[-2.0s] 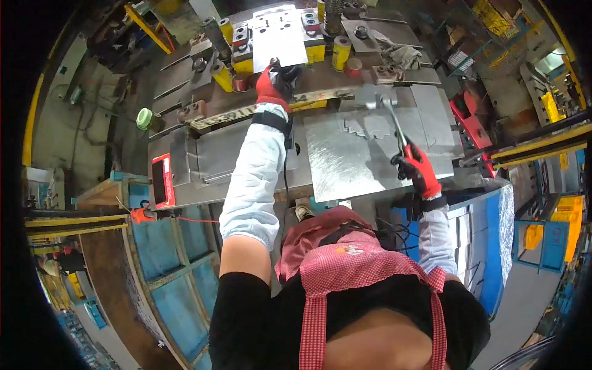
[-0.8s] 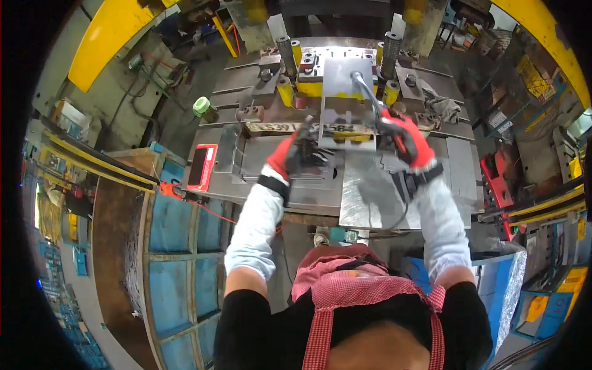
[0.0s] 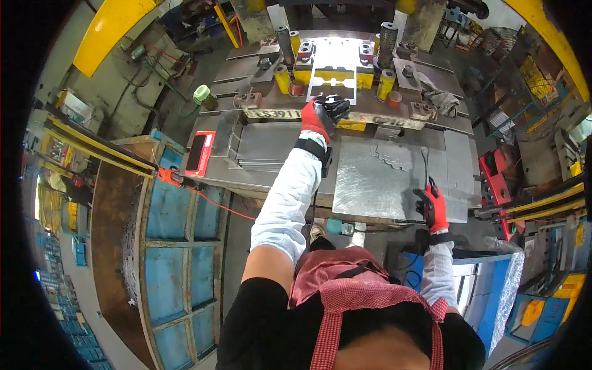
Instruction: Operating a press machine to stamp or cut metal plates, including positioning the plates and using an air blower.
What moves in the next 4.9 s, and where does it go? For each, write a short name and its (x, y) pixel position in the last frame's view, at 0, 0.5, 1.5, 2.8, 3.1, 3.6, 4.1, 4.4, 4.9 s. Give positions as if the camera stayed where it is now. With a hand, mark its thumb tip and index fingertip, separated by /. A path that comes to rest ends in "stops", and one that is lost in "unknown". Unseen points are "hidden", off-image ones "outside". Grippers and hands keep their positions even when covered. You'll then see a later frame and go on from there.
metal pick-up wand with red grip: (426, 173) (427, 186) (427, 185) (397, 95) (413, 174) (425, 188) (434, 170) (426, 155) (414, 155)
rectangular steel sheet: (334, 70) (332, 70) (331, 86) (331, 75) (319, 82) (137, 219) hidden hidden hidden
left hand: (320, 94)/(337, 94) (318, 93)/(328, 93) (319, 95)/(332, 94) (324, 104)/(340, 102) (309, 121)/(318, 119) (151, 261)/(154, 254) (306, 170)/(302, 151) (389, 172)/(396, 156) (378, 162)/(383, 149)
right hand: (425, 188)/(425, 182) (424, 201)/(424, 196) (423, 201)/(424, 197) (400, 129)/(401, 112) (421, 192)/(418, 187) (424, 193)/(420, 189) (427, 181)/(426, 179) (420, 165)/(420, 164) (413, 158)/(410, 159)

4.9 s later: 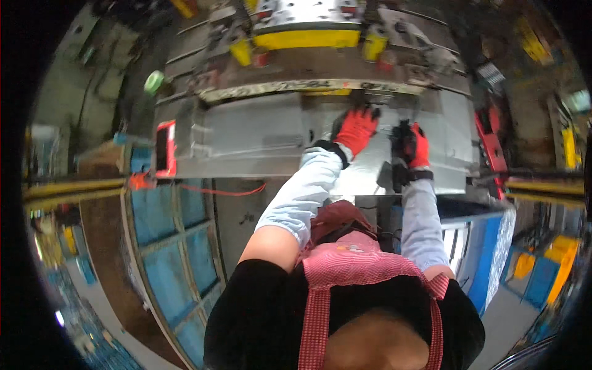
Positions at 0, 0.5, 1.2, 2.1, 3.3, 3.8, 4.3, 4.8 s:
metal pick-up wand with red grip: (409, 120) (324, 118) (324, 169) (317, 155) (355, 102) (371, 97) (420, 153) (420, 155)
rectangular steel sheet: (254, 122) (254, 122) (248, 147) (250, 141) (310, 32) (310, 28) (303, 27) (305, 25)
left hand: (368, 130)/(373, 115) (296, 187)/(287, 169) (259, 182)/(254, 162) (257, 172)/(266, 171) (280, 38)/(292, 39) (293, 62)/(313, 65) (289, 61)/(302, 58) (290, 60)/(302, 57)
right hand: (408, 124)/(404, 124) (344, 147)/(340, 126) (350, 193)/(336, 165) (352, 189)/(341, 152) (367, 136)/(364, 132) (376, 136)/(373, 127) (414, 170)/(415, 159) (412, 173)/(415, 165)

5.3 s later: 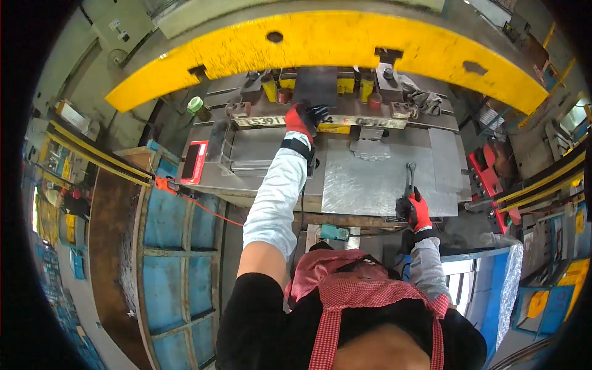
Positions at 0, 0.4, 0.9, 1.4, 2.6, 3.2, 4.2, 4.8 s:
metal pick-up wand with red grip: (411, 182) (412, 183) (418, 160) (333, 63) (416, 182) (415, 182) (414, 182) (427, 175)
rectangular steel sheet: (316, 85) (321, 79) (317, 79) (312, 77) (319, 69) stops
left hand: (301, 100)/(313, 99) (305, 98)/(314, 97) (305, 99)/(317, 102) (308, 103)/(326, 108) (297, 195)/(292, 181) (296, 197)/(293, 184) (296, 197)/(293, 183) (293, 195)/(288, 181)
right hand: (405, 199)/(407, 190) (408, 194)/(409, 193) (407, 186)/(415, 171) (345, 74)/(340, 71) (409, 197)/(411, 194) (409, 195)/(412, 195) (408, 195)/(411, 196) (413, 189)/(417, 184)

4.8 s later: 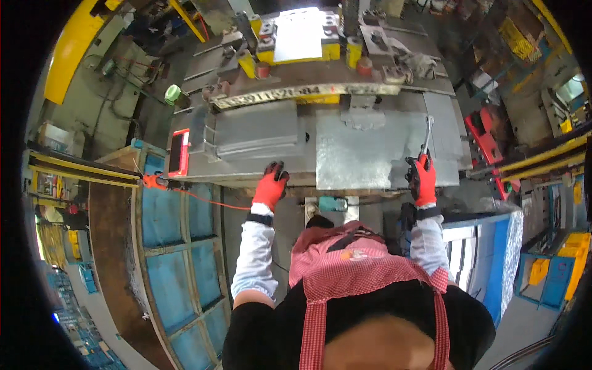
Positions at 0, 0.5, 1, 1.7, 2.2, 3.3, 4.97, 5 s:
metal pick-up wand with red grip: (426, 143) (309, 30) (385, 136) (325, 139) (323, 41) (417, 151) (422, 151) (423, 152)
rectangular steel sheet: (299, 34) (288, 29) (294, 32) (283, 132) (291, 40) (299, 45) (280, 42) (281, 42)
small stamped metal piece: hidden (295, 20) (364, 114) (358, 110) hidden hidden hidden hidden
left hand: (284, 174)/(277, 160) (301, 58)/(313, 55) (294, 65)/(296, 61) (255, 97)/(264, 92) (290, 82)/(310, 88) (285, 69)/(294, 67) (289, 78)/(309, 76) (289, 78)/(310, 76)
right hand: (413, 159)/(417, 153) (327, 40)/(320, 40) (392, 159)/(392, 146) (356, 177)/(346, 140) (338, 58)/(331, 57) (412, 169)/(412, 161) (415, 169)/(419, 162) (415, 169)/(419, 162)

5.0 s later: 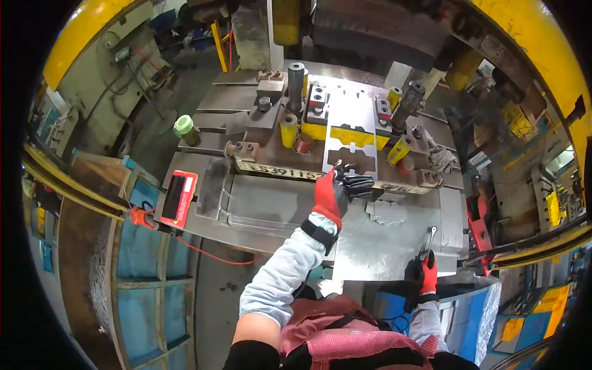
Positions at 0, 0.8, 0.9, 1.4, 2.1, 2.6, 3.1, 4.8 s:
metal pick-up wand with red grip: (430, 245) (362, 110) (358, 111) (356, 113) (355, 113) (413, 201) (426, 245) (418, 240)
left hand: (335, 165)/(355, 167) (340, 165)/(354, 168) (341, 164)/(353, 169) (342, 163)/(356, 168) (336, 162)/(353, 164) (334, 164)/(353, 165) (336, 157)/(352, 160) (332, 152)/(343, 152)
right hand: (421, 261)/(424, 254) (373, 130)/(374, 108) (372, 128)/(371, 106) (371, 130)/(369, 109) (368, 128)/(367, 106) (411, 231)/(420, 206) (419, 263)/(423, 252) (413, 258)/(419, 245)

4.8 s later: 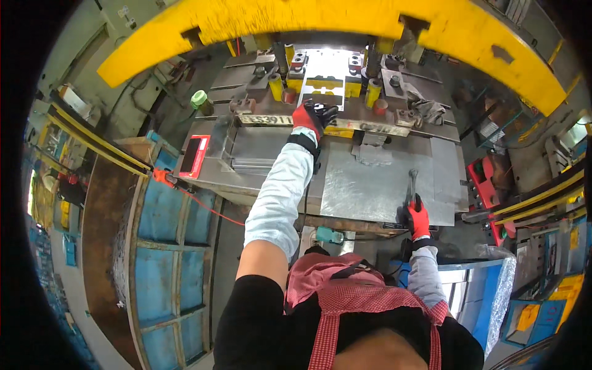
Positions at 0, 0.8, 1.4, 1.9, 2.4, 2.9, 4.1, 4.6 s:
metal pick-up wand with red grip: (413, 190) (414, 189) (346, 71) (397, 170) (395, 179) (401, 167) (431, 189) (423, 186)
rectangular steel sheet: (325, 81) (322, 79) (329, 82) (322, 83) (275, 139) (115, 241) hidden hidden
small stamped metal piece: hidden hidden (331, 61) (381, 144) hidden hidden hidden hidden
left hand: (309, 99)/(320, 99) (306, 95)/(319, 95) (315, 100)/(332, 104) (309, 104)/(323, 105) (260, 170)/(267, 158) (127, 269)/(129, 261) (170, 180)/(171, 182) (167, 178)/(167, 178)
right hand: (408, 207)/(415, 196) (408, 207)/(417, 193) (350, 74)/(344, 77) (403, 193)/(401, 182) (396, 194)/(395, 195) (402, 186)/(398, 183) (426, 203)/(429, 201) (419, 197)/(418, 193)

